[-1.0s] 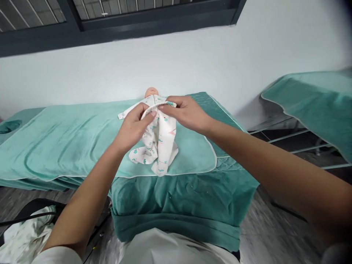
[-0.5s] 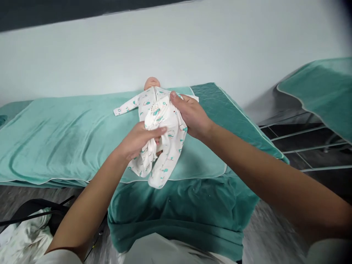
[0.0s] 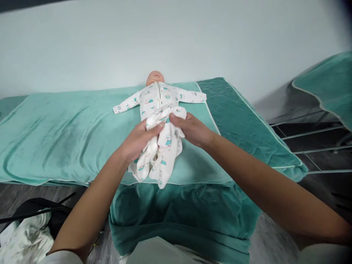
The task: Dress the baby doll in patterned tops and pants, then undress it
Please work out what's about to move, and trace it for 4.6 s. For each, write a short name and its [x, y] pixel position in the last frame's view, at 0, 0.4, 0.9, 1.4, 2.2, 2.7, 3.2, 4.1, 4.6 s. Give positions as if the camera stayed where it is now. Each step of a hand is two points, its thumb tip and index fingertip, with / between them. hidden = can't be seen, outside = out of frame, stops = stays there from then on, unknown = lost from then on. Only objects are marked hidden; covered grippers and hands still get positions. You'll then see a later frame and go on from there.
white patterned baby pants: [161, 145] [157, 143] [163, 141] [159, 145] [170, 161] [167, 152] [165, 143] [158, 138] [158, 132]
left hand: [166, 125]/[168, 122] [161, 122]/[162, 121] [163, 127]/[167, 123] [159, 125]/[165, 126] [176, 150]/[174, 148] [179, 142]/[182, 140] [170, 136]/[172, 132] [156, 125]/[152, 125] [155, 129]/[155, 124]
right hand: [167, 117]/[159, 122] [168, 132]/[161, 136] [172, 109]/[158, 111] [162, 133]/[156, 128] [172, 152]/[170, 153] [174, 146]/[176, 136] [183, 129]/[184, 129] [163, 126]/[160, 122] [156, 112]/[159, 117]

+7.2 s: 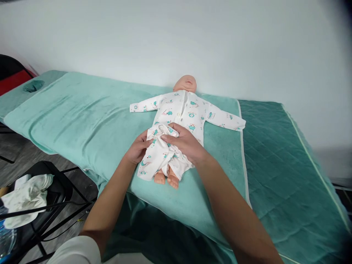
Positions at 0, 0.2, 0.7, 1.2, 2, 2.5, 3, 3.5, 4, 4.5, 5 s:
white patterned baby pants: [163, 154] [158, 155] [165, 155] [162, 155] [165, 162] [168, 179] [163, 179] [161, 173] [160, 159] stops
left hand: [155, 141]/[158, 132] [153, 136]/[154, 135] [162, 152]/[163, 138] [157, 147]/[159, 133] [160, 156]/[160, 146] [165, 189]/[166, 178] [152, 181]/[153, 179] [148, 170]/[149, 164] [145, 148]/[145, 144] [140, 155]/[138, 156] [148, 167]/[148, 175]
right hand: [161, 136]/[162, 133] [157, 158]/[153, 146] [166, 135]/[165, 134] [159, 145]/[156, 138] [160, 151]/[157, 146] [164, 165]/[160, 162] [162, 160]/[166, 161] [161, 163]/[167, 164] [167, 153]/[165, 155] [167, 148]/[161, 147] [164, 156]/[162, 153]

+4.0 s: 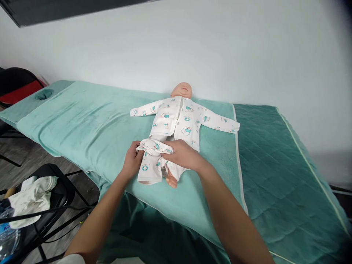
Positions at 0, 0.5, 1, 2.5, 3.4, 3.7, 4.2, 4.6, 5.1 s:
left hand: [143, 149]/[144, 146] [139, 156]/[137, 157] [146, 167]/[146, 174] [141, 149]/[141, 148] [150, 131]/[149, 129] [168, 135]/[170, 127] [137, 116]/[139, 121] [129, 120]/[130, 124] [134, 125]/[132, 124]
right hand: [164, 154]/[161, 155] [163, 149]/[158, 148] [161, 156]/[159, 154] [159, 161]/[153, 154] [188, 134]/[187, 134] [176, 138]/[177, 138] [208, 127]/[208, 132] [233, 148]/[233, 154] [228, 152]/[228, 156]

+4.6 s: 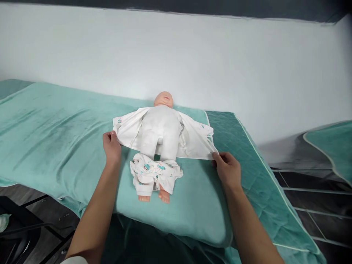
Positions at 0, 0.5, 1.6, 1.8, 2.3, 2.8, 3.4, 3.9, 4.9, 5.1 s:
white patterned baby pants: [156, 173] [156, 173] [154, 177] [156, 178] [154, 174] [154, 170] [160, 157] stops
white patterned baby top: [162, 132] [162, 132] [162, 118] stops
left hand: [113, 131]/[115, 136] [119, 136]/[116, 134] [145, 161]/[146, 160] [144, 168]/[147, 165] [144, 155]/[140, 154] [141, 148]/[138, 148] [145, 128]/[140, 132] [149, 122]/[145, 125] [145, 134]/[145, 129] [149, 136]/[150, 131]
right hand: [213, 153]/[213, 158] [209, 156]/[210, 159] [168, 167]/[172, 165] [170, 171]/[171, 167] [168, 177]/[171, 170] [172, 172]/[178, 174] [185, 131]/[187, 141] [181, 127]/[181, 135] [173, 137]/[174, 133] [171, 135]/[172, 128]

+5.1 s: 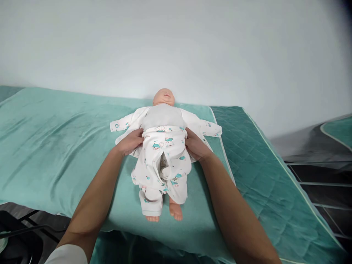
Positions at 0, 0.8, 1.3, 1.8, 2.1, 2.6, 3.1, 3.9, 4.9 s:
white patterned baby pants: [162, 166] [162, 165] [161, 169] [161, 172] [160, 165] [161, 162] [163, 156] [162, 154] [161, 154]
left hand: [150, 142]/[151, 136] [145, 138]/[148, 139] [144, 133]/[147, 130] [153, 138]/[149, 137] [152, 123]/[148, 125] [154, 115]/[150, 118] [154, 108]/[150, 110] [149, 116]/[150, 114] [143, 126]/[147, 123]

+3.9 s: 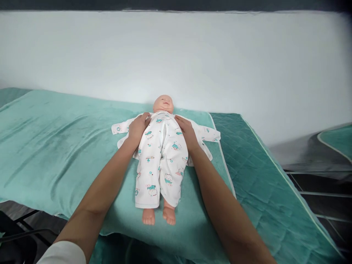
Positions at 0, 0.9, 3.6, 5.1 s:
left hand: [150, 119]/[151, 117] [145, 128]/[148, 126] unknown
right hand: [175, 126]/[171, 119] [176, 142]/[174, 139] [175, 132]/[175, 134] [178, 131]/[175, 124]

